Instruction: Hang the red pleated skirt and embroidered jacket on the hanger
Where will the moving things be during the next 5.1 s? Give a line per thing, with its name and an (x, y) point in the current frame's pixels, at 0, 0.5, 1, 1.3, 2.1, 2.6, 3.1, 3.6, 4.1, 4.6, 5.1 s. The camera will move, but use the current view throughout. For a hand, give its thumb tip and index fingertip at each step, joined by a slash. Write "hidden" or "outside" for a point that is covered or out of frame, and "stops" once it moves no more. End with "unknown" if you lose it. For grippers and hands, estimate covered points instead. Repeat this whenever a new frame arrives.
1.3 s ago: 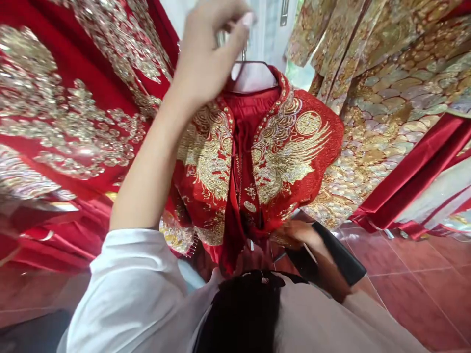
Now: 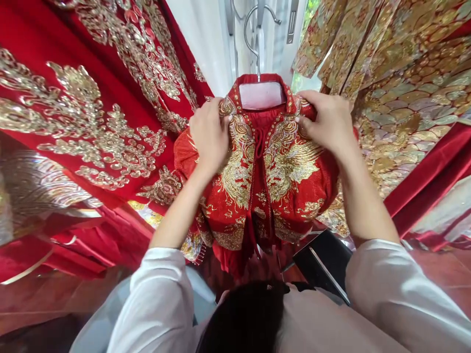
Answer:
red jacket with gold embroidery: (259, 162) (266, 162) (264, 164) (264, 167) (266, 166) (265, 170) (268, 160) (266, 157) (263, 157) (265, 158) (262, 155)
left hand: (232, 119)/(224, 102) (236, 131)/(222, 106) (249, 199)/(235, 186) (232, 216)/(230, 204) (183, 154)/(184, 145) (210, 146)/(191, 131) (242, 193)/(221, 183) (248, 210)/(237, 195) (234, 217)/(232, 213) (229, 221)/(230, 222) (265, 216)/(268, 215)

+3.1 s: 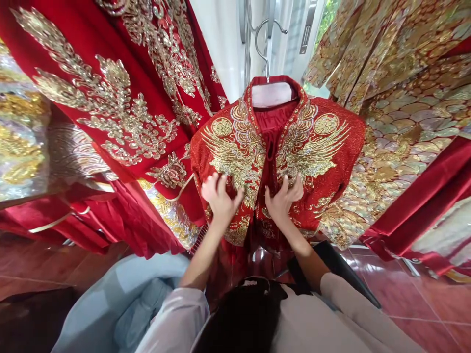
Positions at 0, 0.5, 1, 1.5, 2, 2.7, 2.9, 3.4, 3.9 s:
left hand: (241, 185)/(223, 173) (246, 204)/(237, 189) (231, 210)/(230, 205) (227, 213)/(227, 213) (262, 213)/(265, 212) (234, 230)/(234, 229) (241, 229)/(241, 229) (256, 235)/(254, 238) (259, 234)/(258, 235)
right hand: (269, 184)/(281, 173) (285, 197)/(282, 193) (286, 186)/(288, 181) (299, 184)/(295, 187) (261, 190)/(261, 192) (285, 238)/(286, 237) (278, 240)/(279, 237) (264, 238)/(270, 237) (263, 236)/(267, 232)

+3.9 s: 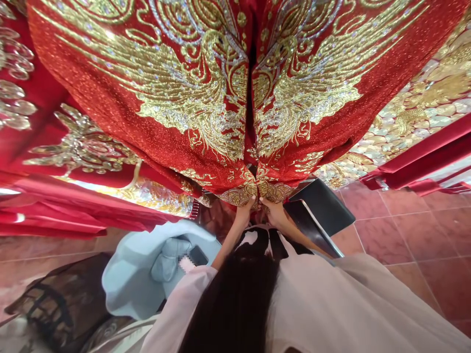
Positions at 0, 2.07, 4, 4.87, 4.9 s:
red jacket with gold embroidery: (252, 98) (253, 91) (249, 74) hidden hidden
left hand: (255, 196)/(253, 196) (255, 194)/(250, 190) (196, 194)/(202, 180) unknown
right hand: (259, 199)/(263, 192) (253, 156)/(254, 157) (357, 145)/(358, 130) unknown

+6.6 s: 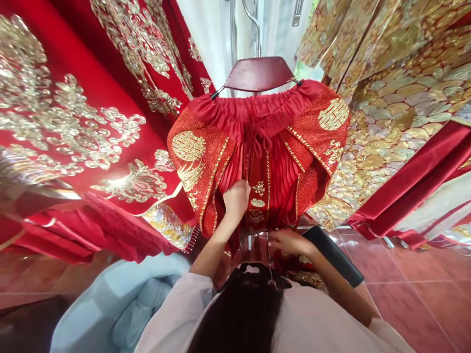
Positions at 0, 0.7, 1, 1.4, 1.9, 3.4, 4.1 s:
red jacket with gold embroidery: (327, 282) (316, 285) stops
red pleated skirt: (256, 157) (261, 180) (262, 179) (258, 174) (260, 172) (250, 179) (256, 213)
left hand: (245, 186)/(243, 190) (244, 144)/(250, 134) (237, 170)/(244, 170) (245, 180)/(250, 180) (239, 180)/(248, 184) (148, 90)/(140, 100) (200, 193)/(196, 192)

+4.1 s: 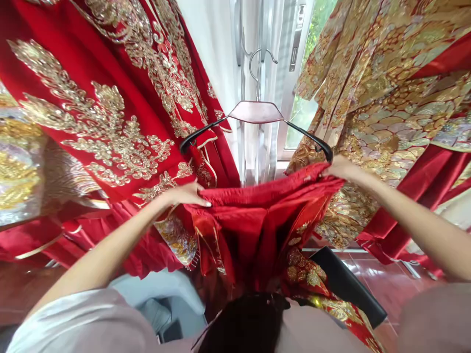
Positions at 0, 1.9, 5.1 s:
red pleated skirt: (261, 226) (245, 198) (261, 193)
left hand: (211, 206)/(207, 205) (187, 88)/(185, 76) (301, 105)/(295, 113)
right hand: (321, 177)/(321, 174) (331, 142)/(313, 152) unknown

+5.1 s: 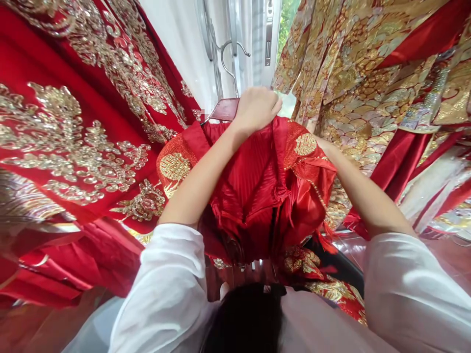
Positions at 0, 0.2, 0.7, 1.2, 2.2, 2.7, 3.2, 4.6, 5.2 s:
left hand: (280, 99)/(275, 107) (230, 86)/(235, 81) (204, 119)/(186, 136) (208, 103)/(192, 124) unknown

